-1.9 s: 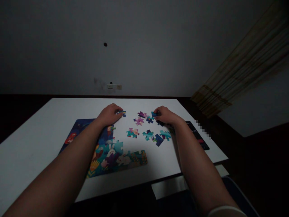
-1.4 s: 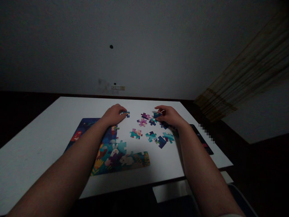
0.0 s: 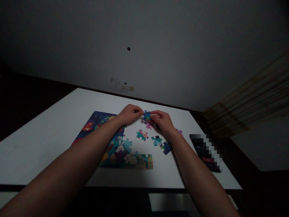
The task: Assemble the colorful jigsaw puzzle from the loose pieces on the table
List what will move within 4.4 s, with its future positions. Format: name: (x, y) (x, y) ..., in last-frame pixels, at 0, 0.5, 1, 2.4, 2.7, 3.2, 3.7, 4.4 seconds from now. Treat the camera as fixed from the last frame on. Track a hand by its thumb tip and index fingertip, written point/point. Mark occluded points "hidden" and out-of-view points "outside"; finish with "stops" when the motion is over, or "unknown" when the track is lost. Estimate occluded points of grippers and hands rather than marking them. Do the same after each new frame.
blue puzzle piece: (147, 115) (146, 116) (146, 118) (138, 114) (140, 117) (141, 120) (142, 119) hidden
pink and purple puzzle piece: (179, 132) (179, 132) (179, 132) (167, 117) (154, 121) (153, 121) (151, 121) (148, 119)
left hand: (142, 113)/(143, 116) (142, 114)/(143, 116) (142, 115)/(142, 118) (137, 111)/(135, 114) (139, 113)/(137, 116) (140, 115)/(140, 116) (146, 124)/(150, 114) (144, 116)/(146, 112)
right hand: (148, 116)/(149, 114) (148, 118)/(149, 114) (152, 112)/(150, 113) (166, 118)/(164, 116) (156, 121)/(155, 119) (155, 120)/(151, 120) (153, 118)/(150, 117) (146, 122)/(149, 123)

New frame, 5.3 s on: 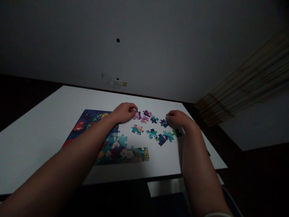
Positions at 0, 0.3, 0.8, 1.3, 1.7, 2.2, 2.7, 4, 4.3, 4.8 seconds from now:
green and purple puzzle piece: (177, 133) (177, 133) (173, 134) (176, 132) (177, 130) (175, 129) (143, 146) (137, 146) (137, 148) (137, 148)
right hand: (168, 118)/(166, 119) (174, 116)/(171, 117) (171, 141)/(166, 132) unknown

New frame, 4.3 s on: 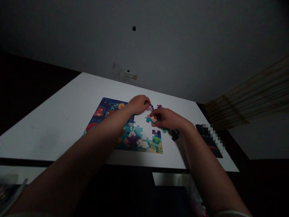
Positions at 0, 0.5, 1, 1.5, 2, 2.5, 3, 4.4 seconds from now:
teal, pink and orange puzzle piece: (152, 120) (150, 118) (150, 118) (152, 118) (148, 122) (139, 124) (137, 124) (140, 125)
left hand: (147, 104)/(149, 105) (150, 106)/(150, 105) (147, 105)/(148, 105) (139, 94)/(141, 95) (139, 97)/(141, 98) stops
right hand: (152, 125)/(150, 119) (149, 121)/(149, 117) (151, 118)/(149, 115) (150, 121)/(150, 115) (148, 122)/(148, 118) (140, 123)/(138, 121) (138, 123)/(135, 120) (142, 122)/(139, 119)

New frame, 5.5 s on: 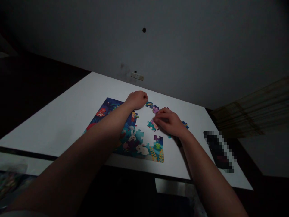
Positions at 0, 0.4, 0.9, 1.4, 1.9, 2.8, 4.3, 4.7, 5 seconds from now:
pink and purple puzzle piece: (155, 110) (156, 110) (154, 131) (151, 132) (150, 132) (157, 127) hidden hidden hidden
teal puzzle piece: hidden hidden hidden hidden hidden hidden (154, 122) (153, 121) (144, 125)
right hand: (156, 119)/(153, 119) (157, 113)/(155, 106) (155, 128)/(152, 124) (153, 131)/(151, 128) (152, 131)/(150, 129) (160, 115)/(159, 123) (153, 126)/(151, 120) (153, 121)/(150, 117) (145, 126)/(142, 121)

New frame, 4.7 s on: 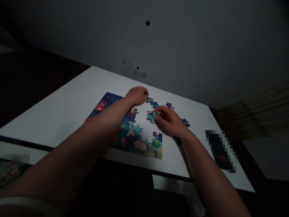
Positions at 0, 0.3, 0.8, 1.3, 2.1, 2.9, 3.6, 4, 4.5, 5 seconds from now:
teal puzzle piece: (153, 118) (143, 121) (141, 121) (139, 122) (138, 124) (139, 121) stops
right hand: (152, 117)/(150, 113) (144, 122)/(141, 117) (143, 122)/(142, 112) (141, 120)/(134, 116) (140, 124)/(138, 121) (151, 118)/(152, 113) (152, 115)/(152, 112) (185, 110)/(180, 107) (184, 111)/(179, 108) (181, 111)/(177, 108)

